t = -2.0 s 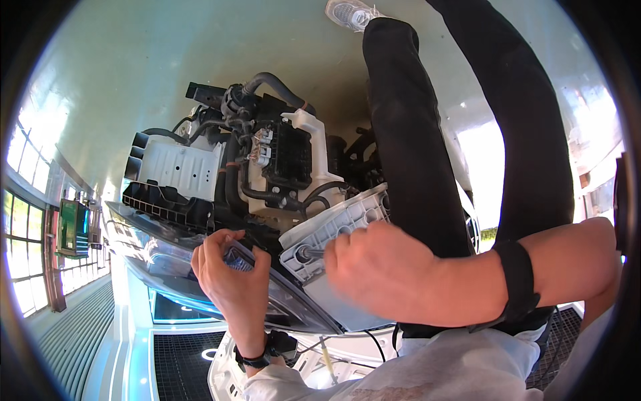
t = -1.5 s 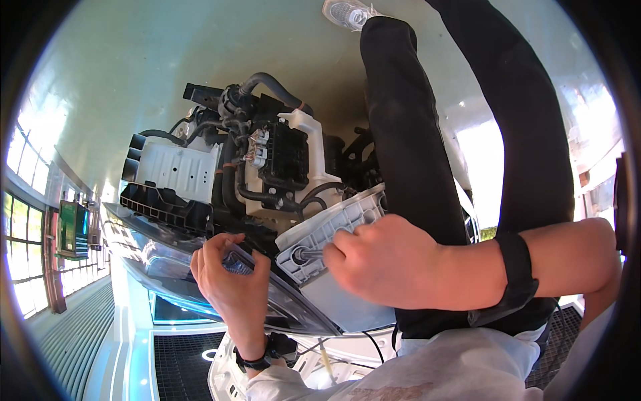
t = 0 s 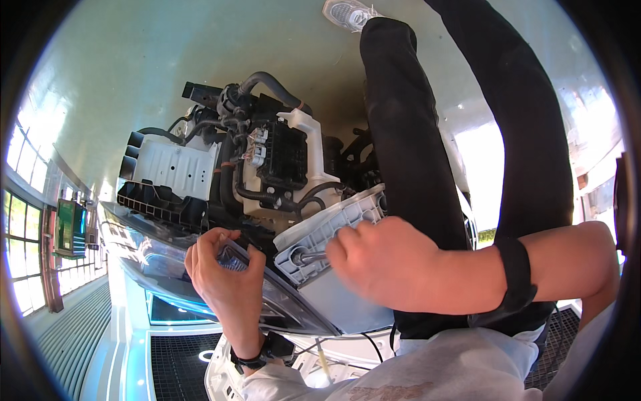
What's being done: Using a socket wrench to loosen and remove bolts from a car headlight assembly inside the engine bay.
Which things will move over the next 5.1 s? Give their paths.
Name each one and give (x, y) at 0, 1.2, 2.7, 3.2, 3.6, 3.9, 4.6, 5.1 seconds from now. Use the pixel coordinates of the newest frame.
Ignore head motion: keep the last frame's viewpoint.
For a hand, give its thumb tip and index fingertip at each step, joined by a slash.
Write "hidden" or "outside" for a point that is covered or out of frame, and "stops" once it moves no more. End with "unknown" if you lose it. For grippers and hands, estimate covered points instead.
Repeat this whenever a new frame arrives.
chrome socket wrench extension: (319, 257) (333, 250) (354, 276) (324, 284) (294, 286) (287, 291) (307, 277) (317, 261)
small metal bolt: hidden hidden hidden hidden hidden (242, 291) (264, 269) (276, 256)
left hand: (245, 248)/(229, 232) (245, 253)/(227, 237) (254, 248)/(243, 233) (286, 300)/(267, 279) (249, 285)/(237, 279) (244, 287)/(234, 282) (259, 260)/(258, 237) (252, 270)/(255, 254)
right hand: (350, 262)/(357, 245) (352, 243)/(372, 254) (381, 269)/(391, 290) (348, 271)/(362, 296) (324, 279)/(337, 290) (320, 288)/(341, 305) (328, 278)/(334, 271) (335, 265)/(350, 275)

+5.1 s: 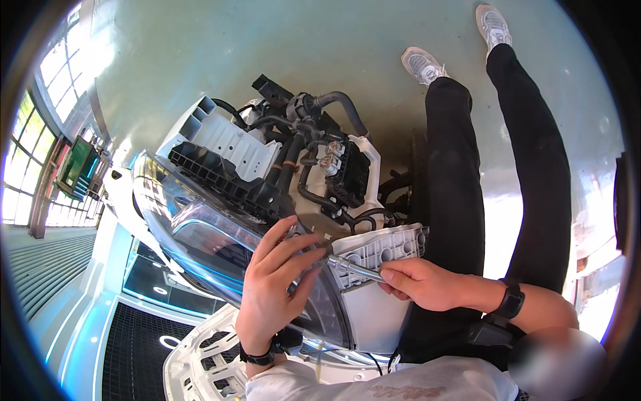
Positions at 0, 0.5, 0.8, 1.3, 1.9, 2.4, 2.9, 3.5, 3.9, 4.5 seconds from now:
chrome socket wrench extension: (363, 271) (383, 241) (386, 234) (389, 247) (399, 261) (396, 275) (393, 283) hidden outside outside
small metal bolt: (325, 258) (346, 221) (347, 212) (355, 235) (369, 250) (362, 266) hidden hidden hidden hidden
left hand: (306, 264)/(318, 248) (285, 274)/(293, 250) (284, 290)/(303, 274) (324, 266)/(329, 236) (343, 266)/(355, 250) (339, 266)/(350, 253) (351, 279)/(354, 271) (320, 264)/(322, 239) (323, 268)/(317, 264) (322, 256)/(316, 252)
right hand: (382, 276)/(387, 289) (403, 244)/(403, 269) (405, 236)/(403, 261) (406, 249)/(412, 265) (416, 275)/(418, 275) (414, 286)/(422, 281) (415, 286)/(418, 294) unknown

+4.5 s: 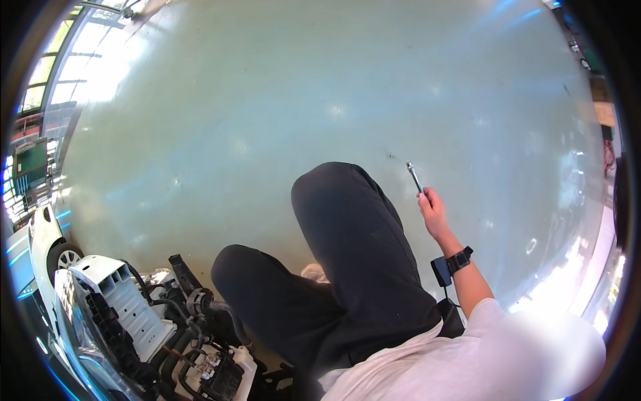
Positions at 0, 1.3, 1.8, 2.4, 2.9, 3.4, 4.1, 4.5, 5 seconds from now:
chrome socket wrench extension: (416, 179) (399, 396) outside outside outside outside outside outside outside
right hand: (418, 195)/(416, 196) outside outside outside outside outside outside outside outside

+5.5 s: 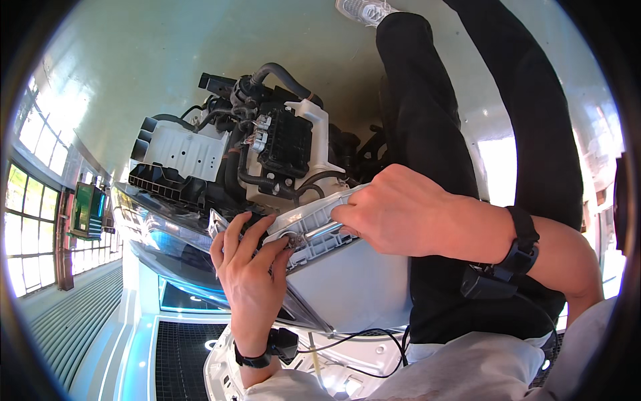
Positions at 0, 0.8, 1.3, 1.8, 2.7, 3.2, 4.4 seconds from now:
chrome socket wrench extension: (322, 232) (311, 233) (304, 237) (292, 236) stops
left hand: (282, 251)/(281, 239) (262, 250)/(258, 222) (250, 239)/(242, 218) (251, 242)/(242, 239) (251, 245)/(245, 243) stops
right hand: (367, 221)/(365, 216) (354, 235)/(355, 226) (350, 235)/(348, 226) (350, 233)/(348, 229) (358, 262)/(349, 247) (345, 239)/(345, 226) (347, 261)/(345, 250)

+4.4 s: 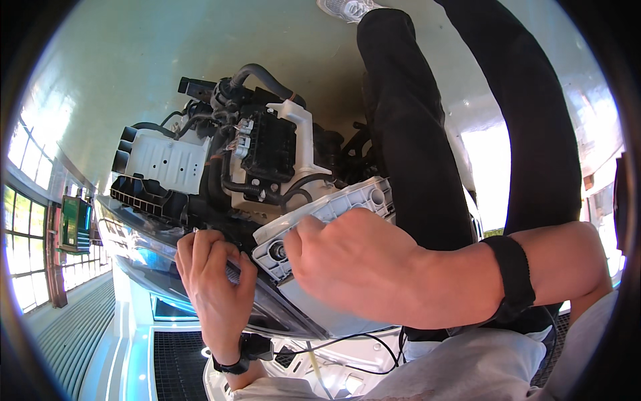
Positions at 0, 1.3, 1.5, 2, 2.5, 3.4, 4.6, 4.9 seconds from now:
chrome socket wrench extension: (282, 251) (292, 253) (282, 251) (284, 251) (293, 247) (328, 293) outside outside
left hand: (241, 257)/(234, 255) (242, 255)/(235, 253) (243, 255)/(237, 252) (242, 255)/(235, 253) (242, 257)/(235, 252) (312, 311)/(288, 302) outside outside
right hand: (341, 267)/(339, 256) (342, 275)/(338, 265) (329, 268)/(325, 257) (325, 270)/(331, 266) (336, 250)/(338, 241) (367, 271)/(349, 266) outside outside

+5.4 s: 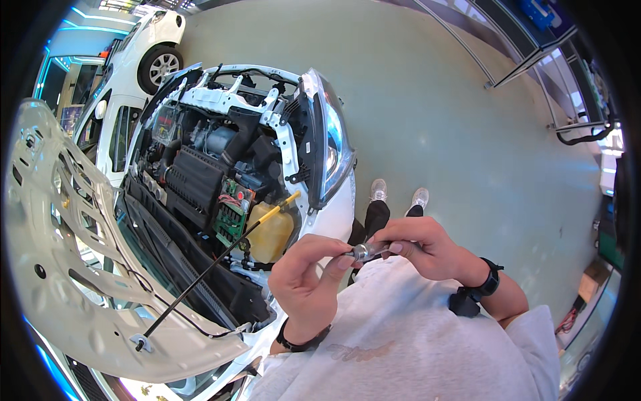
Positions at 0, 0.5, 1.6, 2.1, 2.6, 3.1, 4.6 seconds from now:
chrome socket wrench extension: (373, 250) (374, 231) (412, 229) (409, 230) (402, 231) (396, 226) (392, 213)
small metal bolt: (350, 254) (344, 233) (385, 234) (383, 237) (383, 238) (373, 231) (386, 210)
left hand: (349, 252)/(342, 242) (343, 233)/(339, 222) (388, 241)/(384, 220) (383, 242)/(376, 220) (380, 248)/(379, 226) (367, 230)/(369, 216) (384, 211)/(386, 203)
right hand: (390, 246)/(373, 239) (388, 231)/(375, 218) (408, 238)/(396, 227) (407, 242)/(397, 227) (403, 243)/(392, 227) (403, 231)/(387, 211) (398, 215)/(388, 212)

